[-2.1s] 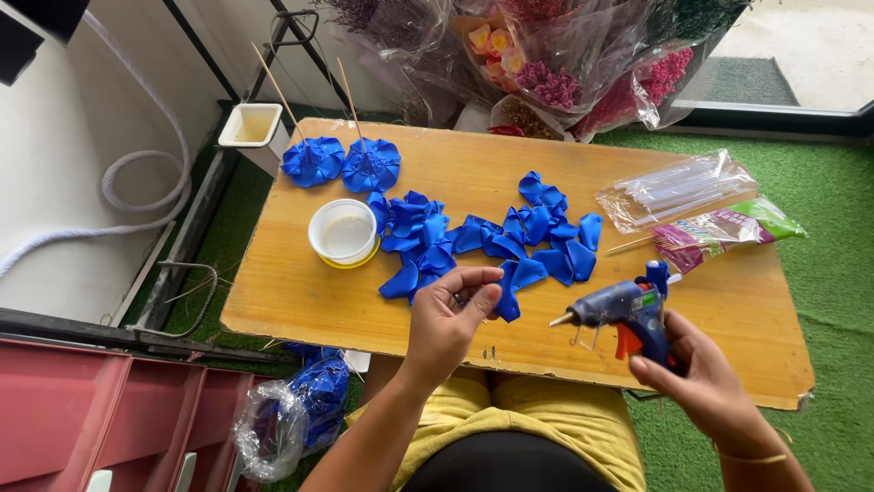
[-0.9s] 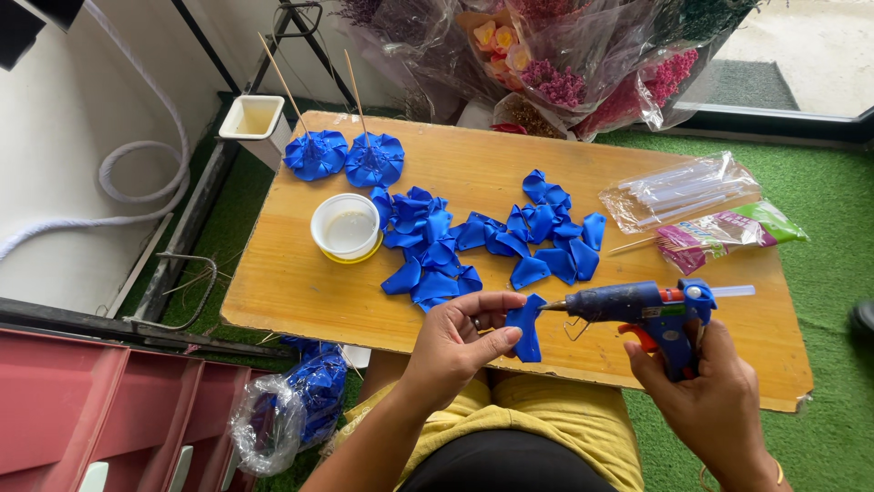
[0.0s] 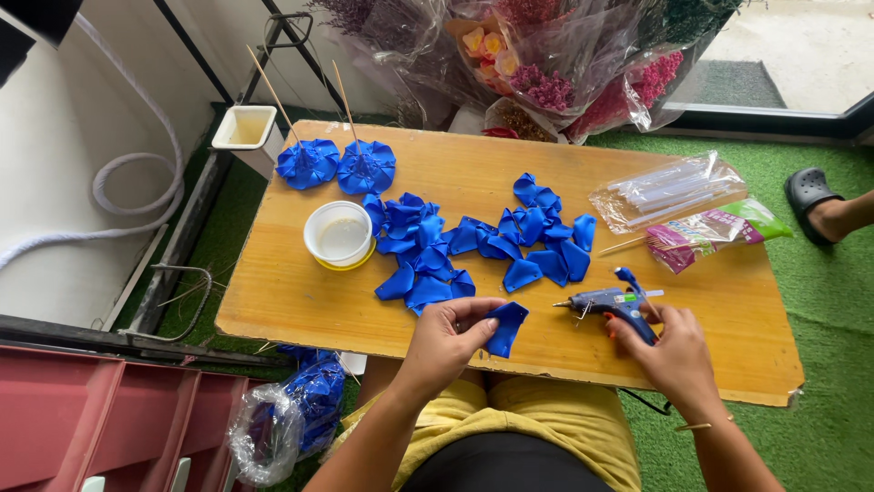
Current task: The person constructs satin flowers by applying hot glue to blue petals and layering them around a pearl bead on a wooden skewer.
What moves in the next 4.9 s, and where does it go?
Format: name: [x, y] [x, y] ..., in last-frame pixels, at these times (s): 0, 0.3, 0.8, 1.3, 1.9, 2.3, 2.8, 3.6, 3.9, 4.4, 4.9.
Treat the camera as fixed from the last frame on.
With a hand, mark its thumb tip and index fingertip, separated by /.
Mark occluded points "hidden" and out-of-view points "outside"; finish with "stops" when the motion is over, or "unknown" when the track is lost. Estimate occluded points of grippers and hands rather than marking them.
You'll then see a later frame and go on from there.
blue satin rose with pearl on skewer: [625, 276] [593, 293] [574, 323] [567, 342] [552, 345] [546, 345] [537, 340] [527, 333] [516, 334] [511, 329] [508, 329]
blue satin petal: [505, 328] [512, 315] [532, 329] [531, 337] [530, 350] [529, 350] [530, 350] [531, 341] [522, 344] [513, 336] [511, 335]
left hand: [498, 322]/[510, 304] [507, 313]/[513, 293] [524, 343]/[533, 304] [522, 354]/[535, 311] [524, 362]/[540, 320] [524, 360]/[543, 322] [530, 366]/[542, 322] [533, 335]/[533, 312] [526, 331]/[530, 315] [530, 346]/[518, 296] [514, 335]/[499, 281]
right hand: [612, 328]/[637, 312] [618, 332]/[602, 318] [593, 355]/[578, 332] [578, 363]/[563, 354] [562, 361]/[543, 362] [559, 363]/[545, 362] [558, 364]/[550, 358] [550, 359]/[552, 342] [547, 356]/[538, 348] [545, 353]/[531, 338] [540, 353]/[546, 343]

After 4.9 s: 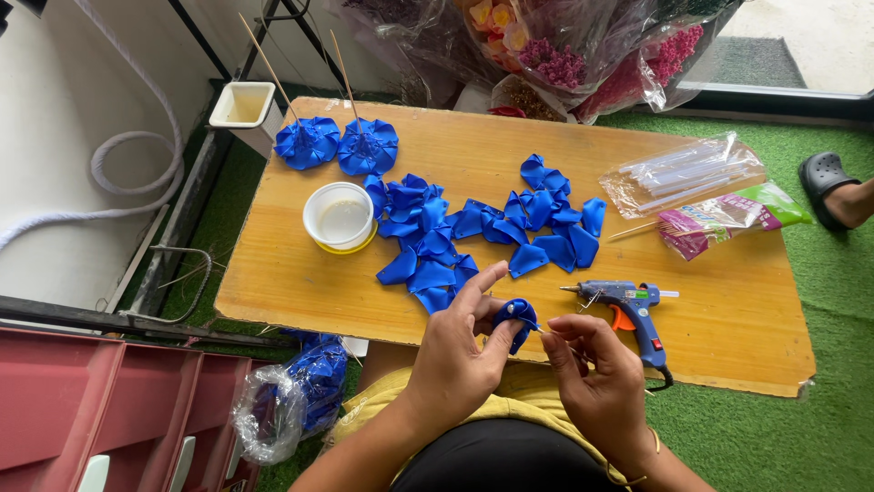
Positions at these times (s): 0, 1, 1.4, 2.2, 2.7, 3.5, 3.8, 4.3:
blue satin rose with pearl on skewer: [515, 316] [511, 318] [520, 312] [515, 320] [508, 302] stops
blue satin petal: [518, 323] [513, 326] [520, 323] [518, 323] [509, 303] stops
left hand: [521, 323]/[507, 266] [511, 323]/[511, 275] [507, 314]/[514, 279] [530, 344]/[511, 283] [524, 320]/[486, 265] [525, 329]/[497, 274] [519, 324]/[498, 266] [531, 326]/[524, 326]
right hand: [547, 341]/[554, 330] [539, 350]/[531, 341] [547, 344]/[537, 337] [540, 343]/[539, 339] [535, 336]/[539, 327] [529, 340]/[528, 331] [524, 339]/[525, 332] [522, 339]/[529, 340]

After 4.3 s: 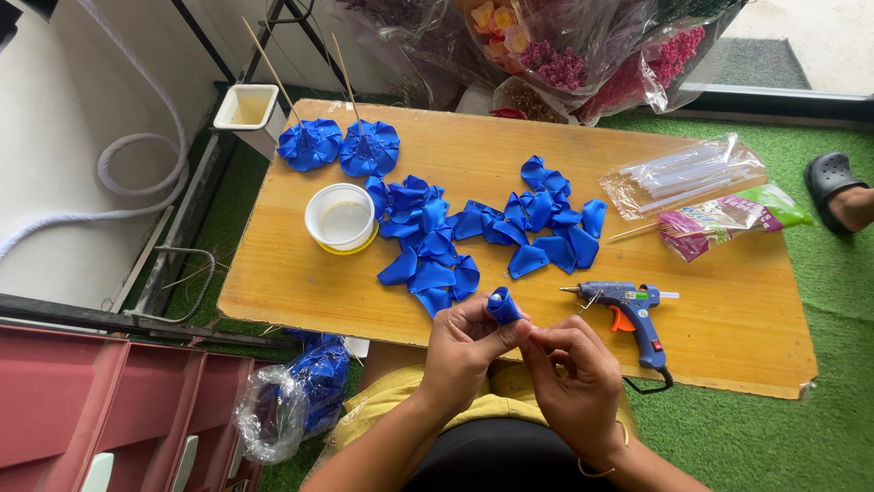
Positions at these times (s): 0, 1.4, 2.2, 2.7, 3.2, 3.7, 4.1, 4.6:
blue hot glue gun: [627, 299] [627, 299] [627, 299] [627, 299] [627, 297] [659, 284] [661, 293] [625, 309]
blue satin rose with pearl on skewer: [503, 305] [541, 343] [529, 346] [691, 263] [642, 295] [680, 272] [688, 279] [647, 306]
blue satin petal: [527, 261] [527, 261] [527, 261] [527, 261] [527, 261] [537, 258] [532, 284] [527, 292]
left hand: [530, 325]/[523, 325] [541, 387]/[545, 329] [530, 363]/[534, 360] [439, 347]/[444, 354] [401, 307]/[399, 328] [517, 254]/[530, 236] [527, 286]/[523, 268] [526, 297]/[524, 271]
right hand: [521, 338]/[528, 339] [537, 374]/[552, 376] [531, 383]/[543, 379] [665, 296]/[669, 294] [620, 339]/[652, 330] [657, 323]/[660, 308] [629, 336]/[660, 323] [612, 343]/[647, 349]

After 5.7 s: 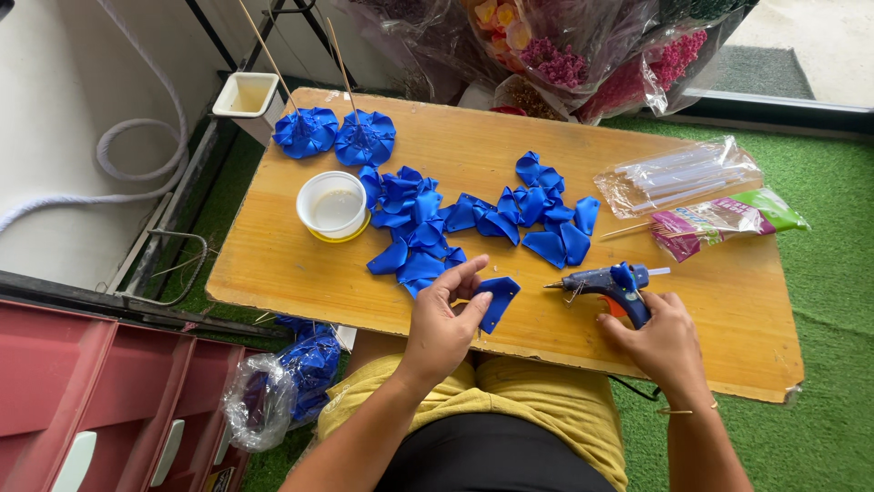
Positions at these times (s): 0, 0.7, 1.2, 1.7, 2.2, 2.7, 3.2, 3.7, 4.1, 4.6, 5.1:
blue satin rose with pearl on skewer: [624, 276] [623, 311] [579, 327] [570, 334] [564, 339] [563, 339] [564, 338] [539, 333] [535, 330] [524, 324] [518, 328]
blue satin petal: [496, 301] [522, 313] [550, 334] [552, 347] [553, 353] [563, 358] [567, 344] [551, 337] [546, 333] [529, 327] [523, 330]
left hand: [486, 294]/[489, 264] [513, 308]/[524, 293] [546, 344]/[562, 306] [552, 357]/[568, 315] [554, 361]/[569, 318] [561, 388]/[560, 274] [584, 366]/[536, 252] [549, 340]/[532, 262] [537, 333]/[537, 279] [558, 350]/[532, 269] [533, 339]/[496, 251]
right hand: [602, 322]/[632, 304] [633, 340]/[621, 334] [591, 355]/[576, 341] [583, 361]/[561, 354] [577, 364]/[560, 362] [574, 361]/[564, 365] [574, 364]/[560, 359] [562, 364]/[558, 351] [560, 357]/[563, 347] [555, 351]/[547, 337] [551, 354]/[570, 356]

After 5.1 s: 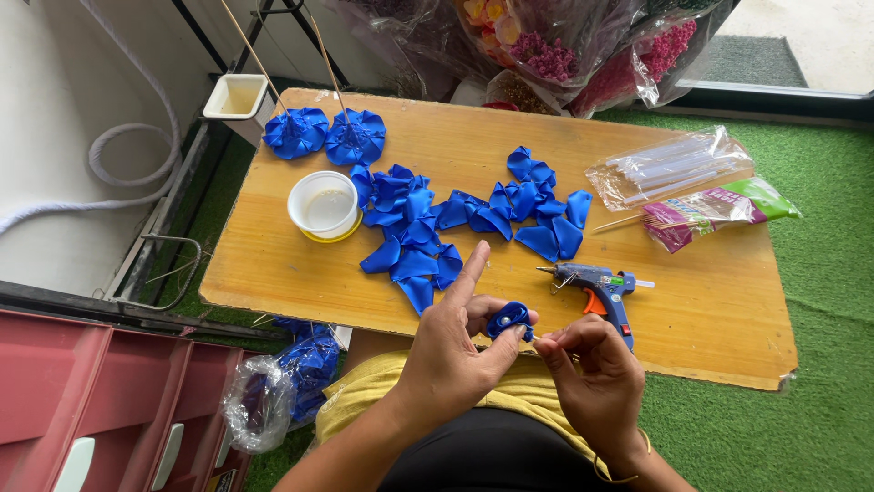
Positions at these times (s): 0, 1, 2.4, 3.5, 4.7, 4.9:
blue hot glue gun: [601, 283] [601, 283] [601, 283] [658, 270] [604, 285] [609, 279]
blue satin rose with pearl on skewer: [509, 321] [544, 341] [599, 289] [693, 271] [651, 290] [657, 285]
blue satin petal: [513, 323] [550, 346] hidden hidden hidden hidden
blue satin petal: [578, 206] [578, 206] [578, 206] [584, 203] [504, 285] [503, 288]
left hand: [523, 331]/[485, 245] [573, 363]/[566, 348] [547, 354]/[544, 320] [561, 207]/[564, 191] [500, 284]/[504, 265] [501, 286]/[504, 270]
right hand: [543, 347]/[562, 348] [553, 359]/[568, 361] [611, 326]/[616, 313] [648, 321]/[653, 315] [598, 329]/[622, 319] [601, 324]/[623, 278]

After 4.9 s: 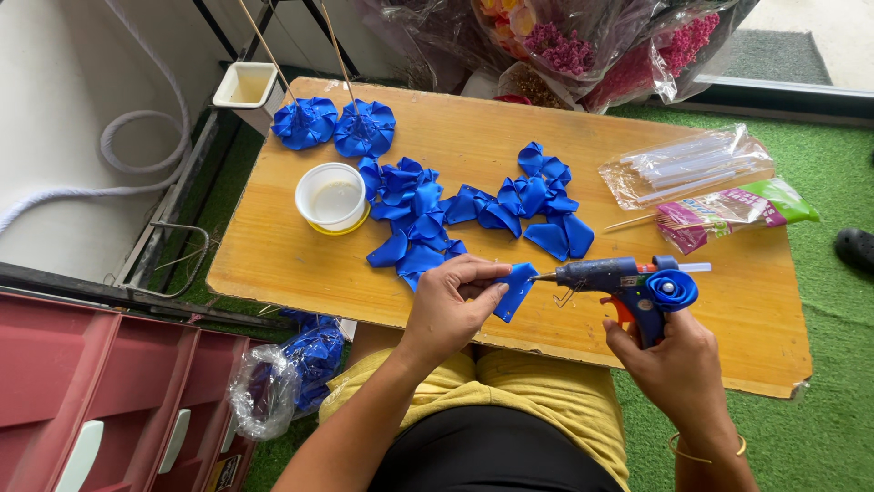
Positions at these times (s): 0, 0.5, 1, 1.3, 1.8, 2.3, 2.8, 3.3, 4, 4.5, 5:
blue hot glue gun: [621, 283] [603, 297] [604, 291] [612, 287] [607, 285] [618, 282] stops
blue satin rose with pearl on skewer: [671, 290] [645, 304] [647, 300] [659, 298] [652, 297] [639, 275] [636, 267] [610, 324] [586, 336] [583, 347] [576, 345]
blue satin petal: [513, 291] [510, 285] [506, 285] [506, 285] [505, 286] [496, 289] [503, 288] [553, 328] [554, 343] [554, 354] [558, 359]
left hand: [509, 286]/[514, 270] [503, 280]/[508, 264] [501, 281]/[505, 264] [500, 282]/[504, 264] [500, 282]/[504, 264] [487, 290]/[501, 268] [499, 293]/[512, 265] [543, 346]/[565, 297] [547, 359]/[576, 311] [553, 367]/[578, 319] [552, 368]/[576, 305]
right hand: [611, 327]/[635, 281] [596, 341]/[623, 337] [603, 334]/[622, 327] [609, 329]/[622, 312] [604, 329]/[621, 321] [612, 316]/[634, 318] [642, 301]/[626, 295] [604, 354]/[591, 346] [584, 366]/[581, 365] [589, 368]/[582, 373] [588, 369]/[572, 375]

